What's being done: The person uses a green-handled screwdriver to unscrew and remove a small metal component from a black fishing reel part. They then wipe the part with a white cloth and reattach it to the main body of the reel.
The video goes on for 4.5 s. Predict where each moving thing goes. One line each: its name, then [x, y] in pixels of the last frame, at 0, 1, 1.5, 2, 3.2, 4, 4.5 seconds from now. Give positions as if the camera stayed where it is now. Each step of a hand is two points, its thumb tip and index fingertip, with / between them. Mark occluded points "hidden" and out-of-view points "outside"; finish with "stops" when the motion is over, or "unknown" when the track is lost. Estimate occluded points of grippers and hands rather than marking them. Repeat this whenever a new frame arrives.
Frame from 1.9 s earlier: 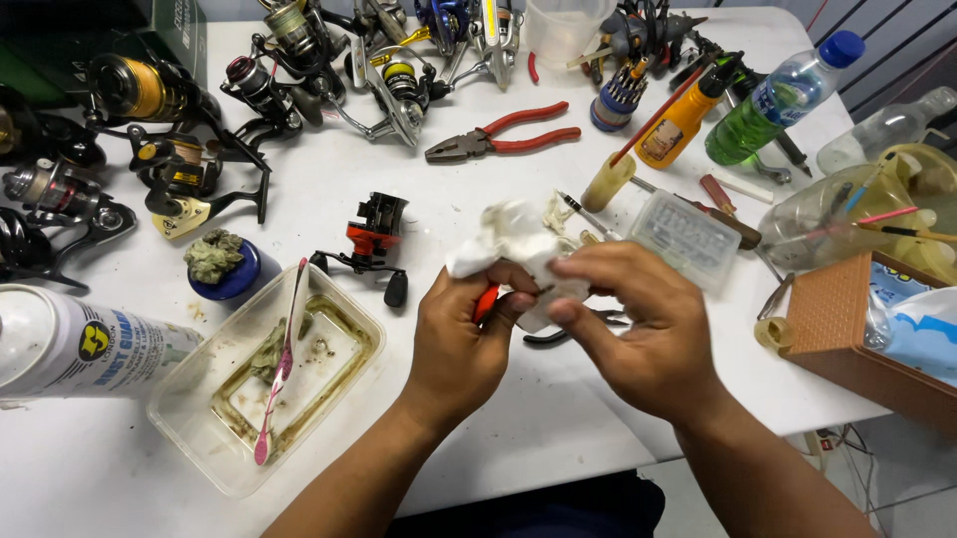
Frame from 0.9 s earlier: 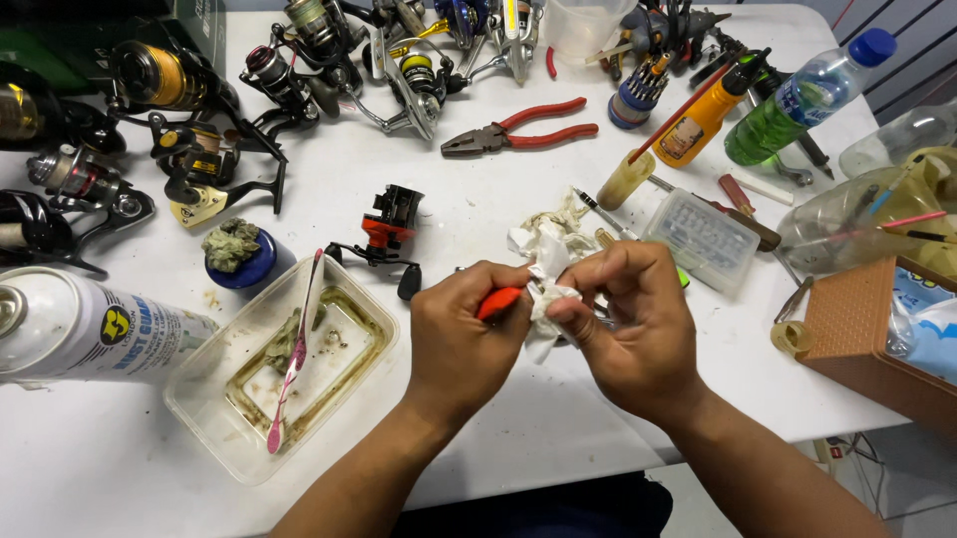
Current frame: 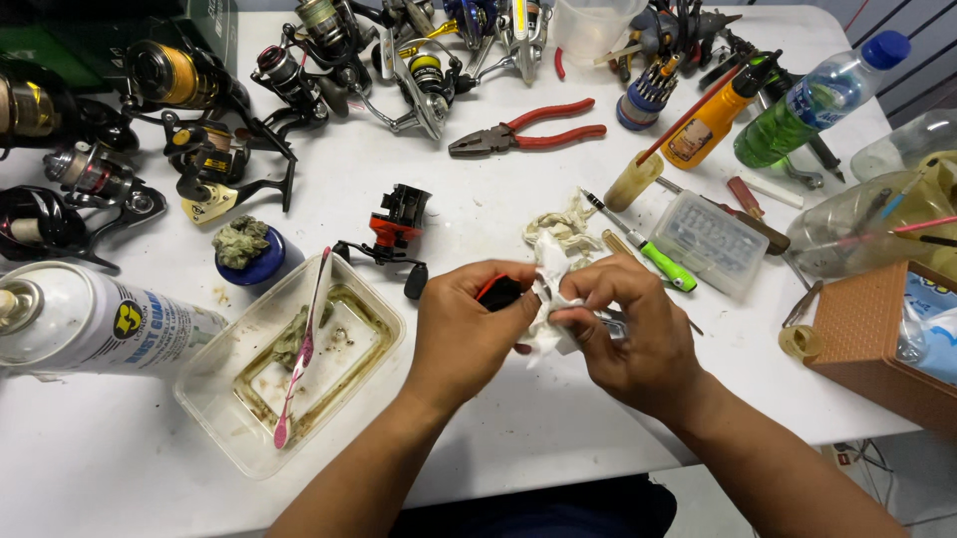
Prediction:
white cloth: [549, 299] [578, 268] [601, 229] stops
red and black reel side plate: [499, 290] [476, 277] [499, 271] [524, 286] [525, 290] [527, 287] [525, 258]
small metal ring: [541, 290] [534, 278] [561, 277] hidden hidden hidden hidden
left hand: [536, 294]/[536, 284] [530, 281]/[498, 237] [542, 275]/[539, 250] [486, 237]/[555, 247] [493, 249]/[549, 260] [495, 247]/[549, 253] [493, 240]/[529, 218]
right hand: [551, 308]/[585, 307] [601, 265]/[594, 254] [562, 303]/[566, 247] [525, 310]/[526, 272] [525, 311]/[525, 284] [535, 299]/[539, 269] [550, 271]/[542, 250]

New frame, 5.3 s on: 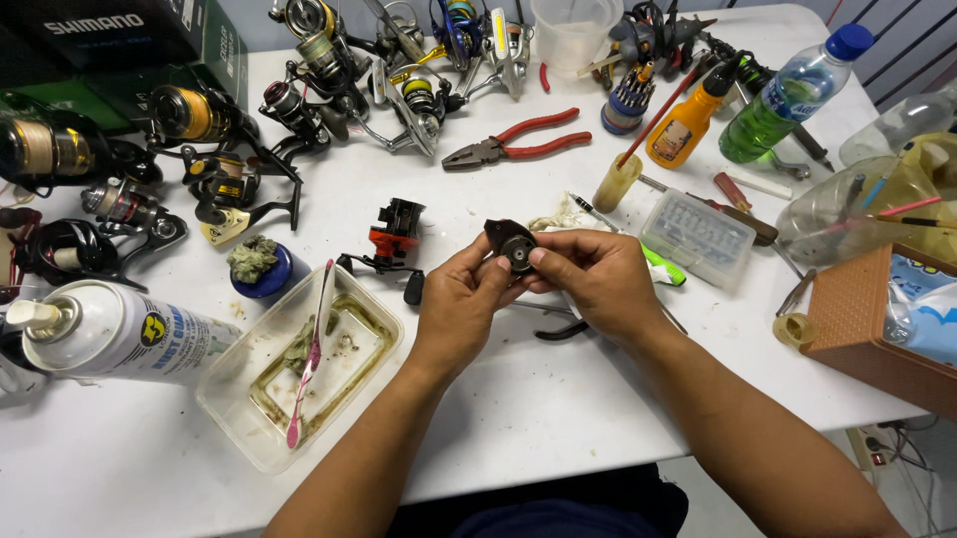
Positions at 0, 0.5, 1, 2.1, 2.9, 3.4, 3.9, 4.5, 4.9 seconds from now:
red and black reel side plate: [511, 247] [511, 248] [505, 241] [528, 252] [553, 215] [547, 217] [558, 216] [569, 215] [587, 213]
red and black baitcasting reel body: [396, 235] [396, 235] [396, 235] [396, 235] [396, 235] [422, 218] [472, 207] [500, 226] [496, 252]
left hand: [506, 263]/[503, 224] [507, 256]/[506, 229] [498, 247]/[502, 223] [510, 275]/[509, 221] [425, 251]/[407, 170] [411, 239]/[418, 196] [491, 231]/[443, 151] [511, 251]/[495, 192] [506, 283]/[510, 202]
right hand: [531, 254]/[530, 237] [529, 251]/[528, 236] [527, 256]/[525, 229] [543, 266]/[545, 227] [568, 221]/[565, 195] [559, 239]/[561, 188] [569, 240]/[571, 185] [584, 243]/[585, 187] [612, 228]/[600, 178]

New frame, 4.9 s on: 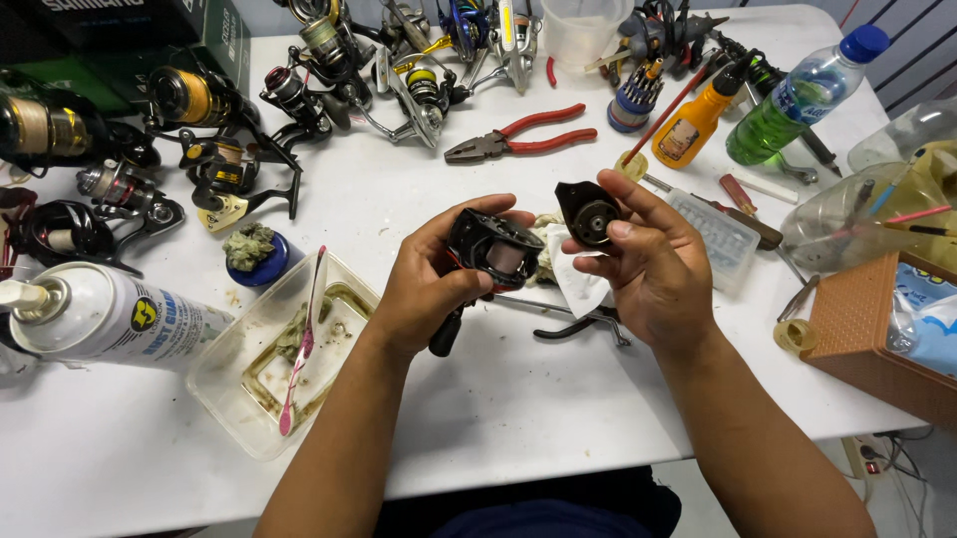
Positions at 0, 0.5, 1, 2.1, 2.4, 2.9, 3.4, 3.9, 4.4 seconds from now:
red and black reel side plate: [588, 214] [580, 226] [557, 239] [557, 261] [556, 257] [557, 259] [557, 250] [553, 253] [556, 263]
red and black baitcasting reel body: [492, 251] [507, 279] [503, 276] [504, 284] [509, 280] [505, 283] [509, 280] [524, 275] [526, 276]
left hand: [503, 282]/[509, 200] [497, 323]/[525, 214] [524, 311]/[506, 250] [521, 319]/[517, 248] [523, 322]/[517, 252] [521, 319]/[514, 254] [521, 320]/[512, 254] [520, 317]/[510, 254] [528, 326]/[518, 259]
right hand: [613, 230]/[602, 178] [617, 229]/[592, 194] [580, 256]/[578, 222] [585, 275]/[581, 258] [576, 268]/[585, 260] [575, 272]/[571, 236] [585, 258]/[568, 208] [576, 271]/[563, 226] [570, 291]/[563, 243]

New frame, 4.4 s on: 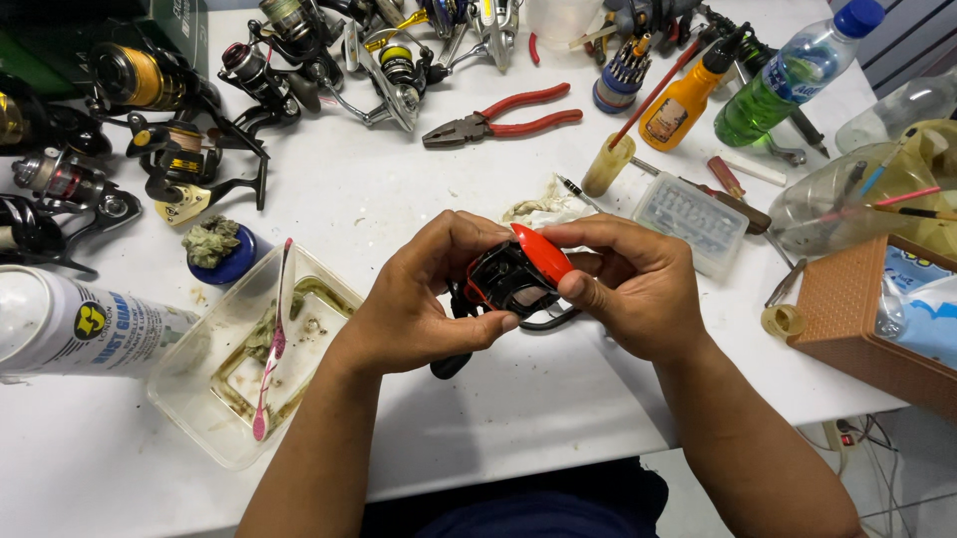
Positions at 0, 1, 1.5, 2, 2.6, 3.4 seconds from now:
red and black reel side plate: [543, 256] [538, 259] [521, 228] [449, 208] [455, 228] [459, 237]
red and black baitcasting reel body: [508, 281] [508, 281] [528, 275] [486, 230] [487, 250] [494, 255]
left hand: [514, 322]/[502, 252] [512, 314]/[513, 225] [488, 238]/[532, 205] [454, 248]/[453, 197] [436, 228]/[451, 221] [450, 240]/[448, 230]
right hand: [557, 285]/[550, 233] [557, 276]/[545, 235] [558, 215]/[540, 211] [510, 282]/[522, 265] [522, 275]/[524, 258] [534, 258]/[549, 232]

